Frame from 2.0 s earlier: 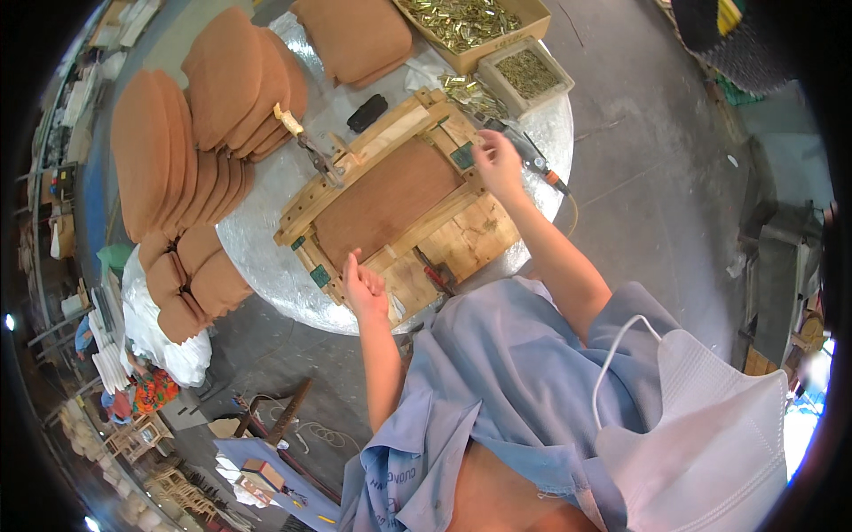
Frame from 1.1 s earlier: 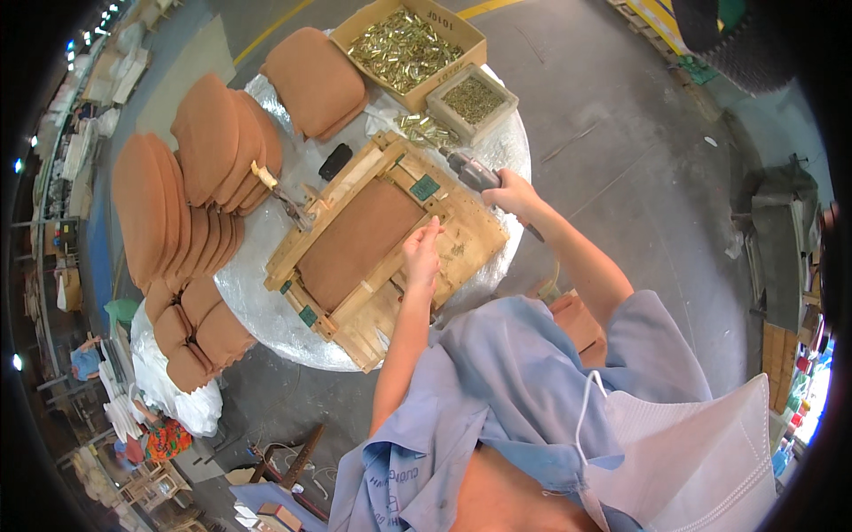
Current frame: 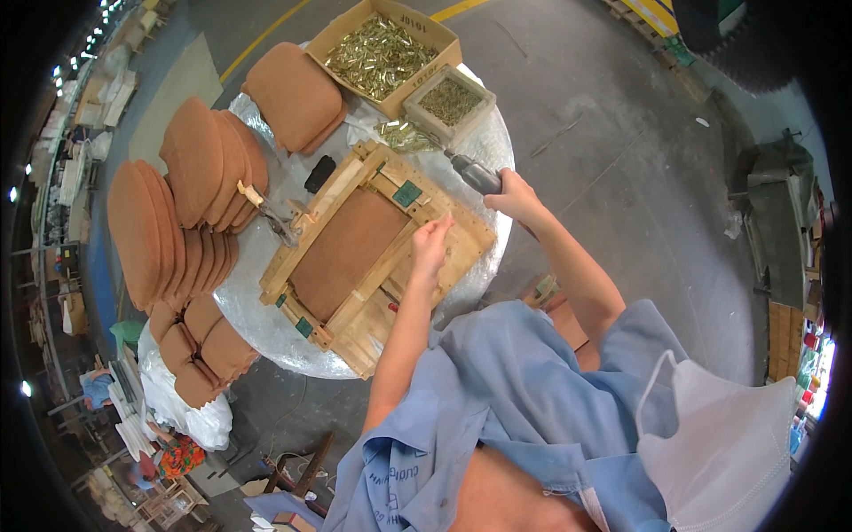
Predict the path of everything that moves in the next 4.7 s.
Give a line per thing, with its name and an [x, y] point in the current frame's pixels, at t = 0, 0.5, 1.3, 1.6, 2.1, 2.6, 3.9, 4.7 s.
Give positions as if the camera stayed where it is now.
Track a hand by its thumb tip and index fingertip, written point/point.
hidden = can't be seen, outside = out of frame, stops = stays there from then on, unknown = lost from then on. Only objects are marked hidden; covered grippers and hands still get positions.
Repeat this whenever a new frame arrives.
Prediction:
grey pneumatic screwdriver: [486, 182] [487, 232] [519, 249] [497, 273] [488, 268] [496, 262] [485, 237] [383, 143]
handful of small screws: hidden hidden [423, 290] [411, 287] [408, 296] hidden hidden hidden
left hand: [449, 213]/[455, 225] [458, 219]/[459, 239] [371, 278]/[422, 256] [358, 276]/[407, 247] [362, 276]/[405, 250] [387, 272]/[410, 268] [394, 252]/[403, 254] [386, 206]/[378, 196]
right hand: [488, 202]/[498, 184] [502, 255]/[500, 220] [526, 252]/[531, 195] [484, 284]/[494, 231] [480, 271]/[486, 220] [490, 267]/[498, 212] [471, 240]/[483, 200] [372, 157]/[373, 123]

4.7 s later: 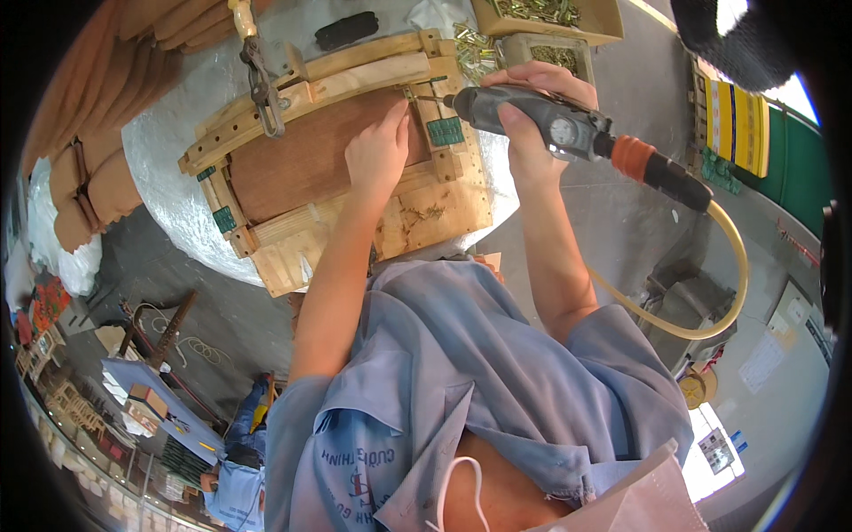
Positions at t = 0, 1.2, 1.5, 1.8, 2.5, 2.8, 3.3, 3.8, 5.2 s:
grey pneumatic screwdriver: [539, 120] [471, 90] [468, 69] [481, 70] [529, 255] [548, 268] [561, 264] [569, 272] [574, 232]
left hand: [406, 122]/[403, 103] [405, 128]/[413, 108] [406, 122]/[412, 109] [409, 117]/[411, 102] [353, 150]/[392, 137] [367, 156]/[392, 152] [387, 178]/[398, 177] [384, 176]/[400, 181] [395, 192]/[401, 187]
right hand: [494, 107]/[539, 75] [423, 88]/[437, 56] [423, 71]/[436, 45] [441, 70]/[453, 37] [489, 245]/[534, 205] [514, 259]/[568, 215] [535, 254]/[585, 210] [548, 262]/[596, 216] [564, 223]/[595, 184]

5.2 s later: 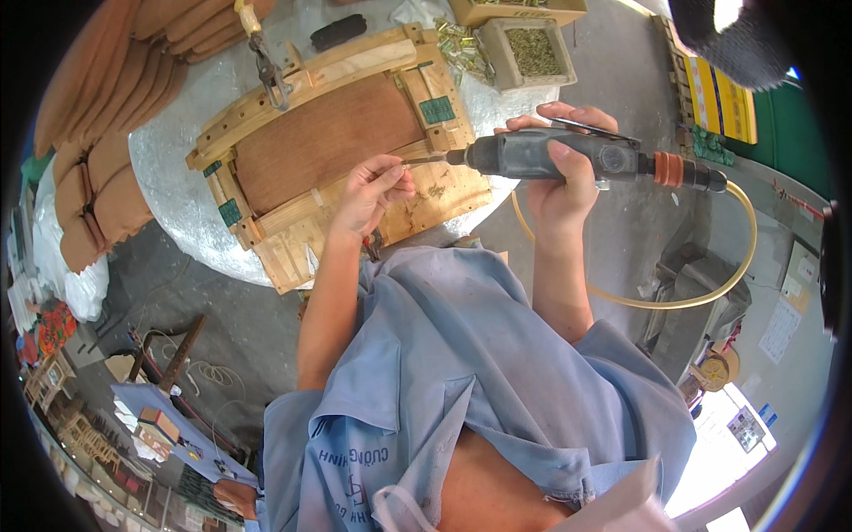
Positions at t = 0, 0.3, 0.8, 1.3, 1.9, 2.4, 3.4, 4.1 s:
grey pneumatic screwdriver: [566, 154] [565, 150] [570, 147] [567, 136] [493, 60] [473, 51] [517, 178] [490, 274]
left hand: [394, 168]/[399, 163] [394, 164]/[403, 167] [400, 157]/[409, 165] [410, 155]/[419, 165] [396, 101]/[398, 118] [398, 105]/[400, 121] [323, 147]/[365, 135] [333, 178]/[372, 173]
right hand: [554, 145]/[575, 109] [553, 141]/[571, 104] [556, 138]/[575, 102] [549, 128]/[564, 92] [451, 58]/[456, 40] [432, 50]/[443, 26] [489, 177]/[526, 132] [453, 266]/[496, 235]

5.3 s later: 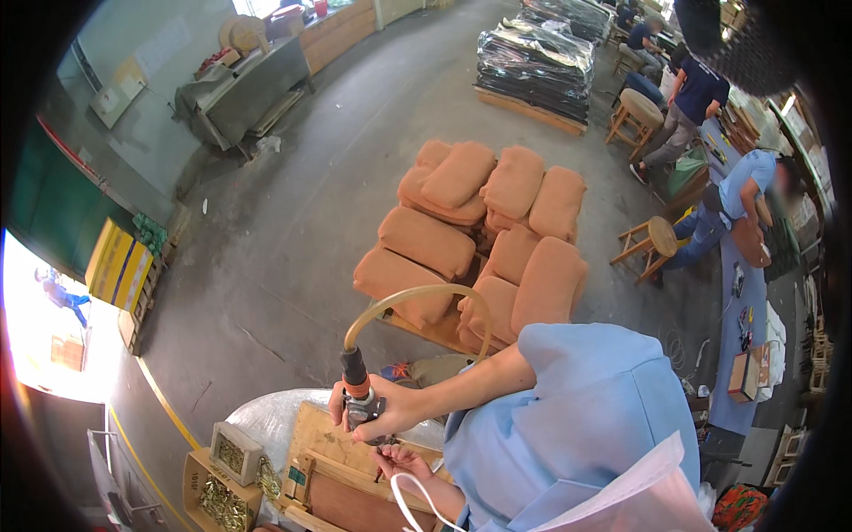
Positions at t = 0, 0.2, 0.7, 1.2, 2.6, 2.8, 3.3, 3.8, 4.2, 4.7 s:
grey pneumatic screwdriver: [362, 410] [360, 414] [358, 426] [360, 467] outside outside outside outside outside outside
handful of small screws: hidden hidden hidden hidden hidden hidden [469, 531] [450, 531] hidden hidden
left hand: [369, 457]/[373, 447] [373, 461]/[372, 449] [371, 463]/[375, 452] [391, 483]/[396, 473] [418, 528]/[429, 524] [418, 528]/[429, 523] outside outside [451, 530]/[444, 530] [446, 528]/[441, 527]
right hand: [359, 439]/[341, 420] [356, 443]/[338, 424] [356, 456]/[337, 439] [363, 493]/[341, 482] outside outside outside outside outside outside

